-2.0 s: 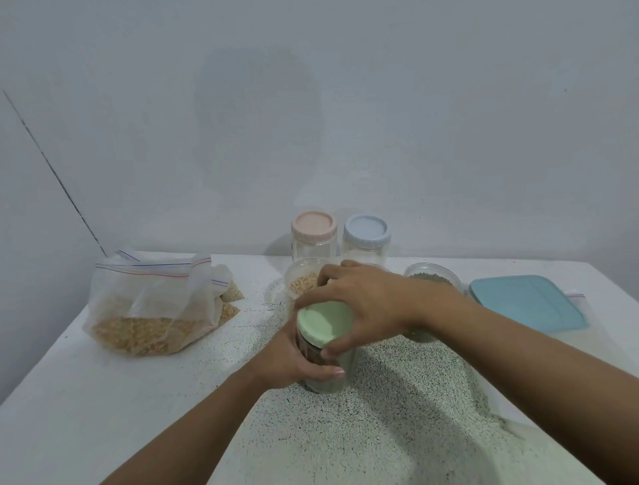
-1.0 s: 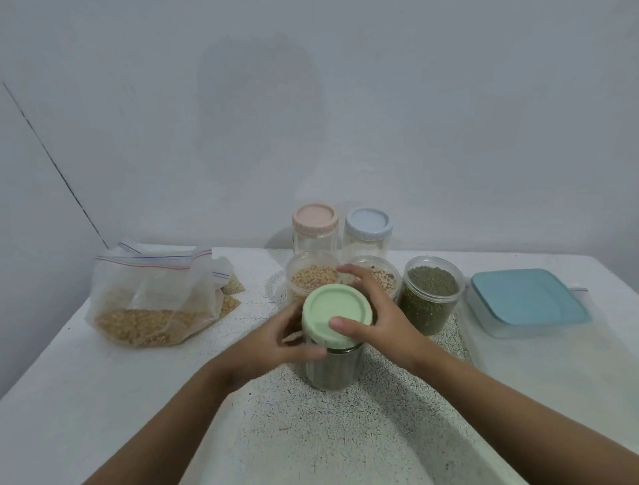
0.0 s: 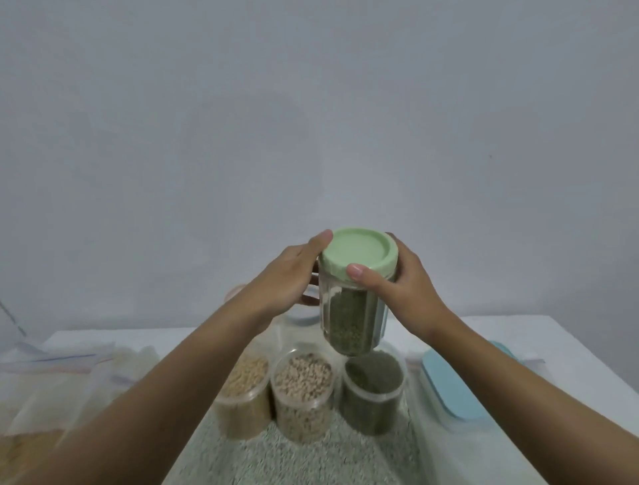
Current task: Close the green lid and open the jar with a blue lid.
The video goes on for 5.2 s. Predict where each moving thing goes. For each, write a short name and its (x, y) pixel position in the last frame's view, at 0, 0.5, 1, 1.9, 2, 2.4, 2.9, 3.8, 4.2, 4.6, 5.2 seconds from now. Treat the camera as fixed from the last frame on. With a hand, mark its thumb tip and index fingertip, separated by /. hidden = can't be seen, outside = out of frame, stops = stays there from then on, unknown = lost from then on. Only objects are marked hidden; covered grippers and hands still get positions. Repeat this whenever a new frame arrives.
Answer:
green jar lid: (358, 251) (374, 272) (365, 295) (357, 305) stops
tall clear jar of green beans: (353, 310) (366, 314) (359, 331) stops
pale blue round jar lid: (303, 310) (303, 310) (303, 310) (300, 259) (294, 244) (248, 313) (217, 404) (254, 430) (256, 436) (253, 445) (254, 451)
tall clear plastic jar: (303, 335) (303, 335) (303, 335) (303, 302) (296, 293) (237, 380) (216, 474) outside (272, 484) stops
left hand: (329, 227)/(348, 252) (353, 258)/(334, 286) (344, 282)/(340, 293) (280, 234)/(276, 258) (270, 215)/(271, 246) (210, 286)/(245, 294) (189, 430)/(234, 368) outside/(278, 409) outside/(290, 406) outside/(285, 402) outside/(289, 430)
right hand: (350, 264)/(354, 241) (363, 295)/(369, 264) (352, 314)/(357, 283) (290, 291)/(301, 232) (279, 277)/(296, 218) (228, 358)/(245, 268) (205, 468)/(210, 358) (215, 439)/(235, 400) (221, 449)/(227, 410) (227, 469)/(211, 442) (212, 439)/(242, 397)

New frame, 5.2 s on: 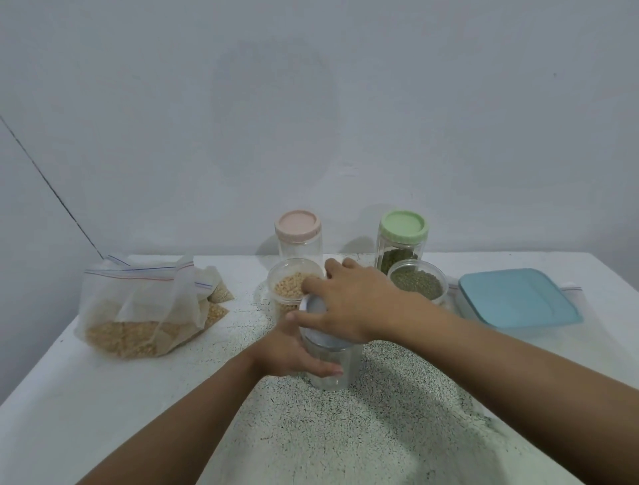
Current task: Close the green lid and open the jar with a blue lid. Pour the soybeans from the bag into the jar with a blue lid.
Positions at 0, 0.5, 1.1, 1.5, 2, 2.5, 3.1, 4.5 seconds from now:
pale blue round jar lid: (324, 322) (326, 321) (323, 318) (321, 321) (403, 338) (395, 374) (400, 378) (400, 378)
tall clear plastic jar: (330, 362) (332, 361) (332, 360) (330, 360) (334, 344) (343, 350) (346, 340) (346, 340)
left hand: (335, 367)/(341, 326) (341, 366)/(345, 322) (336, 367)/(342, 319) (336, 364)/(341, 320) (343, 371)/(337, 304) (358, 387)/(346, 310) (282, 333)/(294, 324) (148, 285)/(154, 270)
right hand: (289, 314)/(305, 292) (279, 331)/(298, 289) (285, 341)/(297, 297) (293, 353)/(290, 302) (383, 315)/(379, 315) (388, 358)/(380, 342) (374, 288)/(366, 286) (153, 275)/(148, 268)

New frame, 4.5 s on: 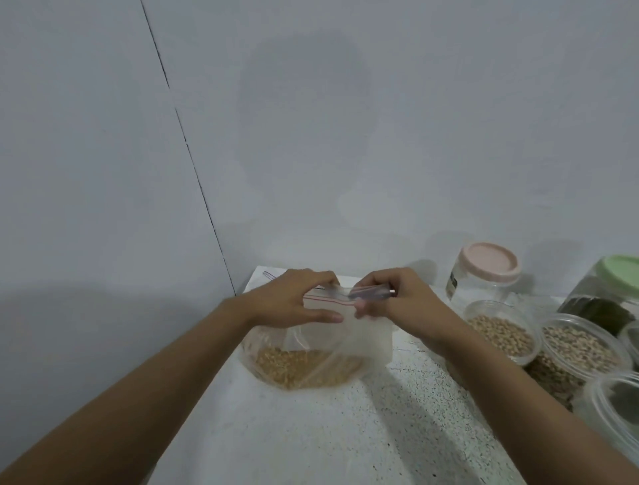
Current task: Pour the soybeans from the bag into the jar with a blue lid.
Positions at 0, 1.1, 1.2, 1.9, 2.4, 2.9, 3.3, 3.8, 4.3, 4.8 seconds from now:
zip bag of yellow soybeans: (315, 340) (393, 419) (410, 419) (465, 445) (453, 430) (469, 452) (446, 432) (436, 425) (427, 404) (441, 366)
left hand: (342, 317)/(337, 298) (421, 305)/(414, 330) (429, 310)/(424, 334) (461, 365)/(477, 371) (403, 375)/(412, 379) (452, 410)/(435, 416) (379, 333)/(389, 346) (389, 342)/(407, 334) (366, 325)/(373, 343) (359, 293)/(367, 317)
right hand: (356, 310)/(353, 301) (433, 272)/(459, 240) (447, 286)/(466, 268) (470, 366)/(470, 345) (501, 380)/(507, 373) (452, 319)/(439, 324) (427, 317)/(444, 334) (425, 308)/(441, 321) (443, 274)/(462, 293) (476, 239)/(479, 258)

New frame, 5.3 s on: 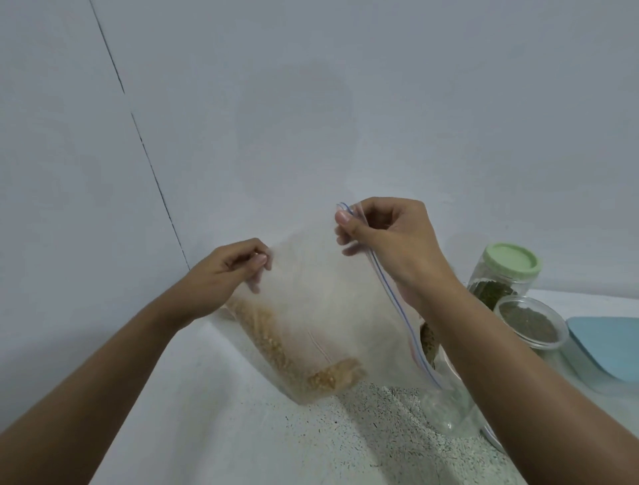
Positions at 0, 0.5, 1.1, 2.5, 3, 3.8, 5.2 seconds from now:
zip bag of yellow soybeans: (324, 315) (320, 320) (324, 319) (328, 294) (338, 262) (390, 222) (448, 246)
left hand: (266, 257)/(269, 274) (233, 275)/(237, 293) (230, 279)/(248, 280) (231, 236)/(240, 242) (236, 198)/(245, 205) (276, 136)/(287, 144) (323, 124)/(340, 132)
right hand: (340, 214)/(341, 227) (340, 228)/(340, 234) (352, 230)/(352, 236) (377, 200)/(381, 206) (401, 149)/(400, 155) (502, 102)/(510, 107) (611, 150)/(618, 158)

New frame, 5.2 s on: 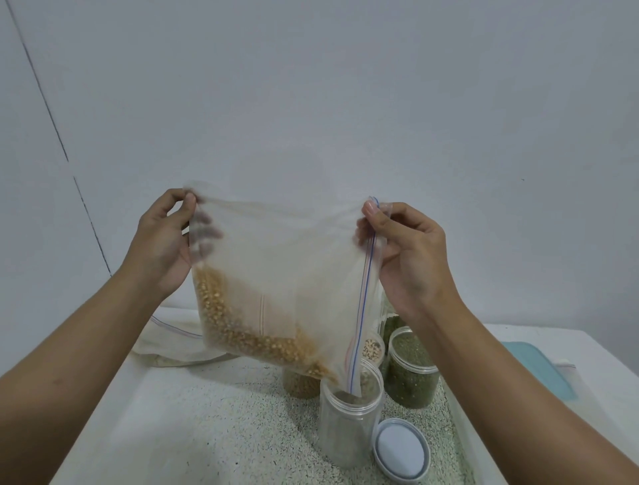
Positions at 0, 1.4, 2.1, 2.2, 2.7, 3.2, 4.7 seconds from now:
zip bag of yellow soybeans: (282, 285) (294, 275) (294, 282) (294, 282) (292, 279) (294, 276) (295, 274)
left hand: (195, 194)/(202, 201) (213, 168)/(221, 179) (212, 172)/(221, 183) (212, 174)/(221, 184) (212, 173)/(219, 184) (214, 168)/(222, 180) (218, 158)/(224, 172)
right hand: (366, 213)/(374, 218) (392, 218)/(402, 227) (395, 225)/(404, 233) (395, 225)/(403, 233) (392, 221)/(401, 229) (396, 220)/(403, 228) (405, 225)/(415, 234)

